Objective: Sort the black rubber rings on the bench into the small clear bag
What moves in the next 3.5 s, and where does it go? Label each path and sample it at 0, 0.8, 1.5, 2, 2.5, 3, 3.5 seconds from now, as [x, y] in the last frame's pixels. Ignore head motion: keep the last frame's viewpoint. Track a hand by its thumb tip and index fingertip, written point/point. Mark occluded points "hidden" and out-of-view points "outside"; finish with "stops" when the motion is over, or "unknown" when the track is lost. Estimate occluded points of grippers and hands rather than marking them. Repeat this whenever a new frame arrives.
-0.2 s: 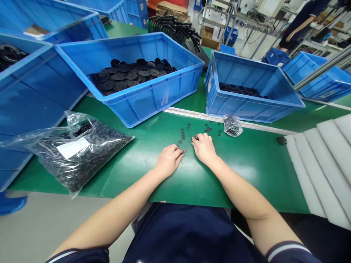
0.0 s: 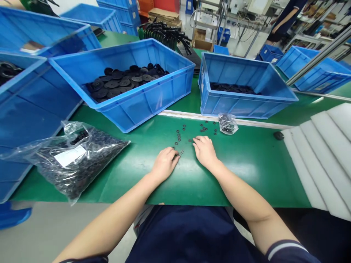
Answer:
bunch of small black rubber rings: [176, 153] [170, 146] [170, 146] [171, 154] [166, 148] stops
left hand: [179, 155]/[179, 155] [175, 147]/[173, 147] [170, 144]/[172, 145] [175, 155]/[175, 154] [172, 147]/[172, 148] [172, 146]/[173, 148] [173, 154]/[174, 147]
right hand: [194, 144]/[191, 140] [185, 144]/[184, 144] [178, 141]/[177, 141] [188, 150]/[183, 147] [183, 151]/[182, 151] [177, 144]/[177, 144] [178, 147]/[177, 149]

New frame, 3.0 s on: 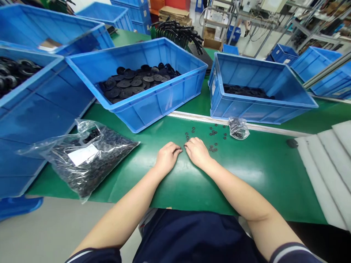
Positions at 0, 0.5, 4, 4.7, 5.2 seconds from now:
left hand: [181, 149]/[181, 151] [182, 158]/[183, 150] [187, 153]/[187, 153] [187, 155]/[185, 151] [184, 149]/[183, 148]

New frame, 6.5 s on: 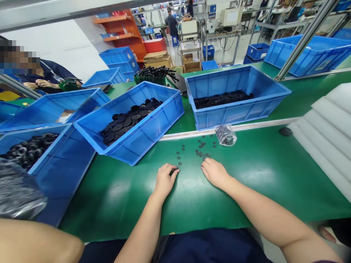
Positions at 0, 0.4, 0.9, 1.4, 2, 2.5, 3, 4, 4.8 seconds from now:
bunch of small black rubber rings: [173, 170] [171, 169] [166, 166] [167, 165] [167, 163] [176, 161] hidden hidden [191, 185]
left hand: [177, 170]/[177, 170] [174, 166]/[174, 169] [171, 164]/[170, 164] unknown
right hand: [203, 167]/[203, 169] [204, 166]/[204, 166] [191, 167]/[191, 167] [181, 165]/[181, 168] [178, 170]/[178, 167] [181, 171]/[179, 169] [175, 179]/[170, 173] [226, 143]/[225, 142] [222, 148]/[221, 149]

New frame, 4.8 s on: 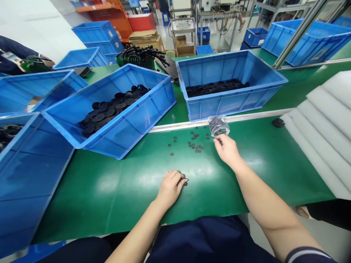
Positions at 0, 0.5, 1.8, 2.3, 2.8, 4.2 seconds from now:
bunch of small black rubber rings: [183, 178] [185, 168] [187, 165] [162, 159] [162, 156] hidden
left hand: [186, 179]/[184, 180] [189, 169]/[188, 168] [189, 167]/[191, 162] [162, 158]/[163, 156] [165, 156]/[166, 156] [169, 148]/[170, 149]
right hand: [215, 140]/[214, 141] [213, 142]/[211, 142] [188, 165]/[188, 168] [177, 143]/[176, 141] [205, 146]/[204, 149] [207, 142]/[206, 142]

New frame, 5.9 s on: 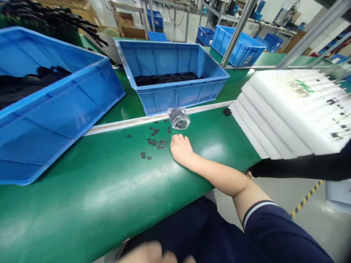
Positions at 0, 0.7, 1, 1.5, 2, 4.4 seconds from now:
bunch of small black rubber rings: hidden hidden [107, 145] [92, 140] [93, 140] [106, 140]
right hand: [173, 145]/[172, 145] [175, 126]/[176, 125] [178, 124]/[176, 125] [144, 133]/[141, 131] [128, 137]/[125, 139] [147, 98]/[145, 95]

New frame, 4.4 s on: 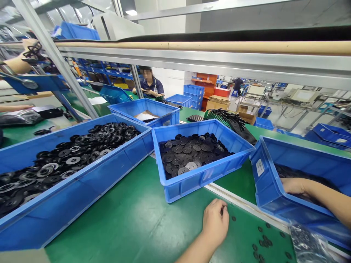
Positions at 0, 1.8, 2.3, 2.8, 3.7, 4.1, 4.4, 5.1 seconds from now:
handful of black discs: hidden hidden hidden [305, 186] [226, 218] [232, 226] stops
left hand: [223, 210]/[228, 211] [222, 209]/[227, 211] [222, 209]/[227, 211] [222, 201]/[226, 203] [229, 247]/[221, 218] [222, 243]/[219, 221] [215, 238]/[219, 226] [214, 232]/[217, 229]
right hand: [276, 194]/[272, 188] [268, 183]/[261, 179] unknown

